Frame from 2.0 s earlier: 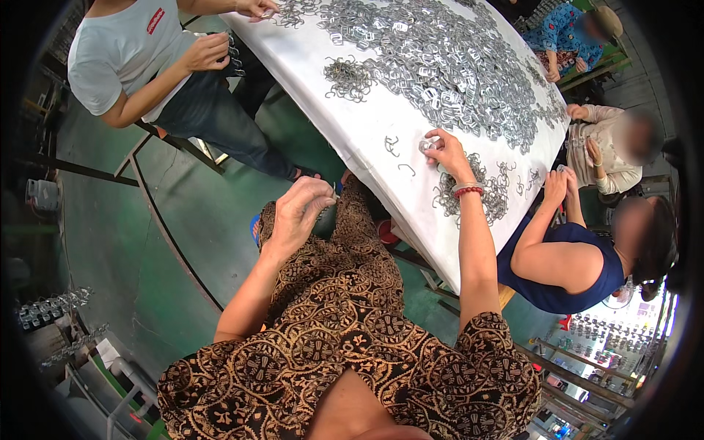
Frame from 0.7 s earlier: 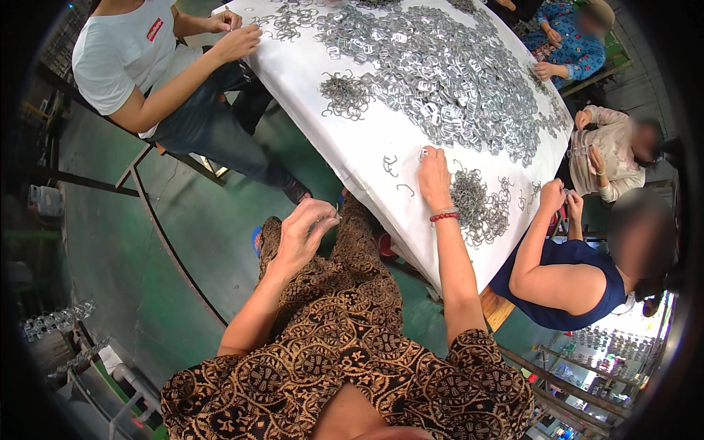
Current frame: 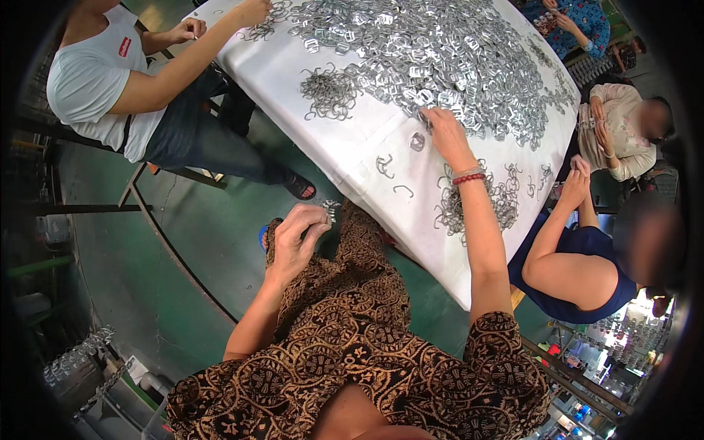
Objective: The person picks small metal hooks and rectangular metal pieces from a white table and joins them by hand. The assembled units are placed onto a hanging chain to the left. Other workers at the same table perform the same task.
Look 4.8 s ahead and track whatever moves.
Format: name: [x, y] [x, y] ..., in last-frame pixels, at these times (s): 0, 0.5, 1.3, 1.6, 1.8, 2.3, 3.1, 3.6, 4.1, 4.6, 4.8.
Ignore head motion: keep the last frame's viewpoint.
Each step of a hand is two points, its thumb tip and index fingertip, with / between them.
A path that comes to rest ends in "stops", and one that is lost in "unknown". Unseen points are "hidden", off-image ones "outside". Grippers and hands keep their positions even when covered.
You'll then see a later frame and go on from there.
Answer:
long chain of metal buckles and hooks: [330, 210] [334, 213] [319, 224] [322, 228] [325, 233] [332, 223] [324, 231] [322, 218] [322, 222] [321, 226] [319, 220]
rectangular metal buckle: [425, 118] [344, 188] hidden hidden hidden hidden hidden hidden hidden hidden hidden
left hand: [328, 226]/[324, 221] [327, 219]/[328, 213] [298, 153]/[296, 152] [320, 102]/[310, 107] [327, 109]/[314, 110] [321, 77]/[310, 67] [306, 66]/[307, 61] [310, 54]/[309, 51] [303, 89]/[303, 85] [275, 77]/[275, 72] [297, 99]/[298, 94]
right hand: [434, 126]/[424, 111] [353, 190]/[347, 177] [327, 234]/[323, 226] [334, 237]/[329, 231] [335, 237]/[333, 229] [329, 244]/[328, 238] [323, 248]/[319, 240] stops

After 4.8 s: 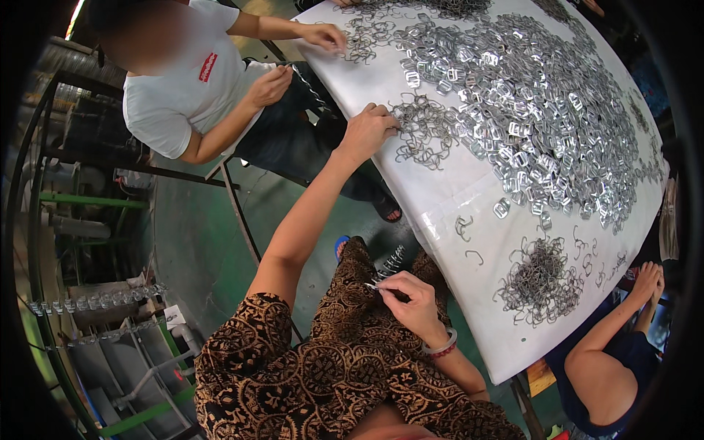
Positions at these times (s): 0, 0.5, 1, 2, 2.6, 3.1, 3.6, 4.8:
long chain of metal buckles and hooks: [387, 268] [389, 271] [402, 273] [398, 267] [387, 270] [386, 265] [389, 265] [385, 283]
rectangular metal buckle: hidden hidden hidden [537, 192] [472, 220] [385, 253] hidden hidden
small wire hook: hidden [392, 115] [419, 251] hidden hidden hidden hidden hidden
left hand: [393, 133]/[393, 128] [388, 120]/[389, 115] [408, 258]/[407, 250] [391, 257]/[391, 257] [379, 263]/[382, 265] [385, 269]/[384, 266] [382, 186]/[385, 176] [394, 254]/[400, 250]
right hand: [383, 290]/[381, 285] [398, 278]/[397, 272] [425, 252]/[427, 240] [533, 190]/[545, 186] [475, 224]/[474, 216] [395, 264]/[394, 248] [399, 270]/[395, 261] [404, 277]/[408, 261]

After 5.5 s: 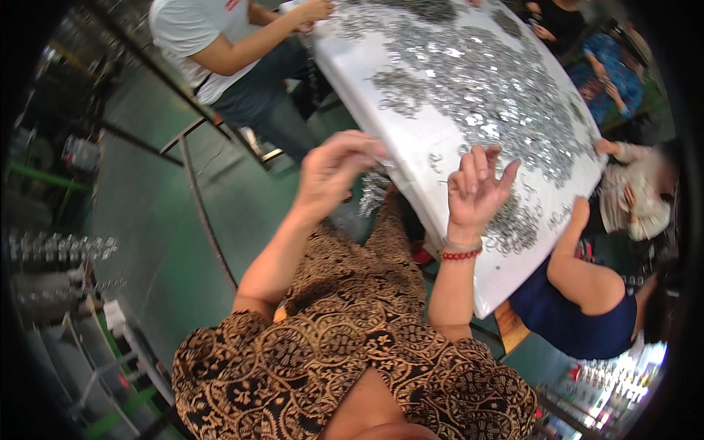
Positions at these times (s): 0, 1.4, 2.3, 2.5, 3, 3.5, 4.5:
long chain of metal buckles and hooks: [374, 185] [145, 232] [30, 289] [49, 302] [84, 299] [47, 251] hidden
left hand: [365, 156]/[367, 155] [29, 237]/[24, 231] unknown
right hand: [506, 161]/[488, 147] [459, 139]/[462, 120] [455, 122]/[460, 101] [461, 134]/[463, 113] [474, 133]/[472, 121] [529, 151]/[525, 123] [464, 168]/[466, 157]

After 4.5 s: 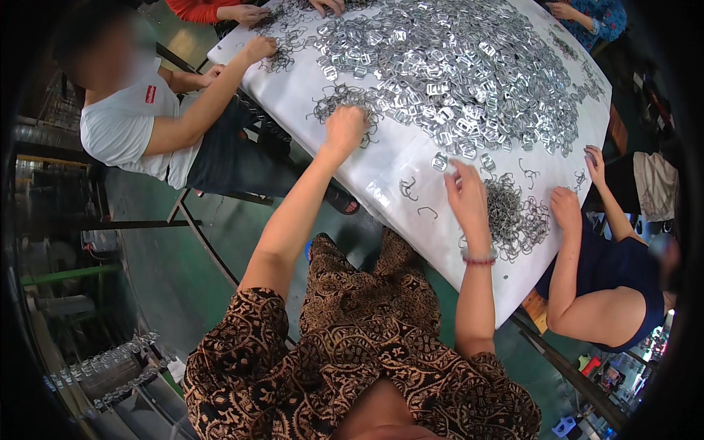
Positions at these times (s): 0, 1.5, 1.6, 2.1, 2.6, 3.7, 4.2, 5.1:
short chain of metal buckles and hooks: hidden [394, 266] [397, 264] [412, 253] [433, 229] [376, 258] [397, 235] [383, 244]
left hand: [364, 124]/[362, 120] [388, 265]/[392, 259] [389, 266]/[396, 257] [407, 268]/[412, 251] [377, 247]/[374, 227] [353, 137]/[350, 135] [383, 239]/[382, 231] [375, 247]/[372, 242]
right hand: [445, 179]/[446, 164] [402, 263]/[393, 257] [408, 263]/[400, 257] [422, 250]/[418, 243] [442, 238]/[440, 230] [382, 258]/[378, 251] [402, 237]/[404, 226] [399, 241]/[397, 236]

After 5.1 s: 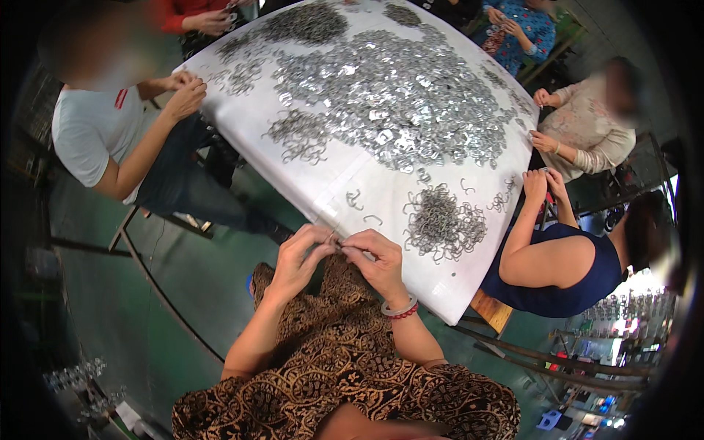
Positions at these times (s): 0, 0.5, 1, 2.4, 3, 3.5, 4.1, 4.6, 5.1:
short chain of metal buckles and hooks: [337, 244] [329, 252] [338, 243] [321, 275] [322, 285] [321, 276] [325, 256] [335, 243] [327, 255]
left hand: [330, 247]/[327, 242] [328, 257]/[325, 253] [339, 256]/[335, 249] [283, 157]/[281, 145] [360, 206]/[363, 197] [290, 155]/[289, 151] [298, 180]/[295, 176] [330, 252]/[329, 244] [322, 257]/[318, 252]
right hand: [352, 241]/[350, 236] [379, 161]/[383, 151] [346, 239]/[346, 230] [332, 279]/[331, 271] [334, 287]/[334, 282] [332, 278]/[331, 272] [336, 257]/[334, 250] [337, 249]/[337, 240] [409, 185]/[409, 179]

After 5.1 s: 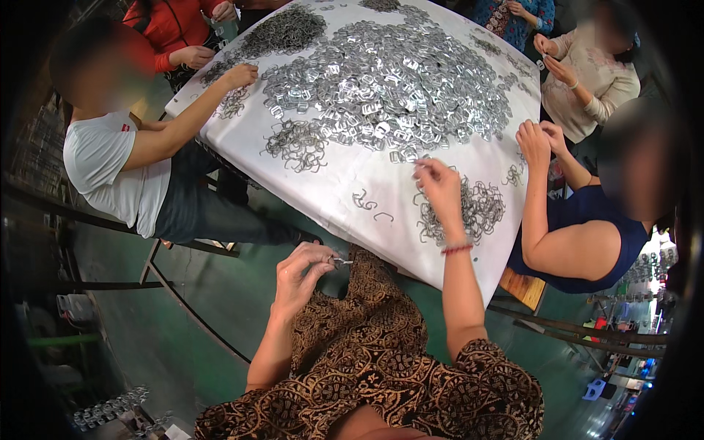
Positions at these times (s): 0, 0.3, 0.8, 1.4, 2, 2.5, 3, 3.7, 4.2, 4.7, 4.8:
short chain of metal buckles and hooks: [338, 262] [329, 260] [332, 256] [324, 244] [323, 261] [319, 275] [330, 251] [342, 266] [335, 266] [329, 272] [325, 277]
left hand: [333, 264]/[328, 260] [330, 264]/[327, 258] [332, 262]/[328, 255] [325, 254]/[322, 248] [282, 166]/[279, 168] [272, 160]/[271, 158] [326, 252]/[323, 251] [338, 269]/[334, 268] [331, 276]/[323, 272] [327, 284]/[319, 282] [326, 283]/[319, 281]
right hand: [414, 175]/[413, 169] [423, 153]/[432, 153] [441, 150]/[445, 148] [335, 243]/[332, 232] [332, 263]/[327, 255] [328, 274]/[324, 269] [337, 251]/[332, 243] [384, 134]/[377, 123] [416, 119]/[413, 107] [376, 147]/[379, 135] [379, 149]/[383, 140]

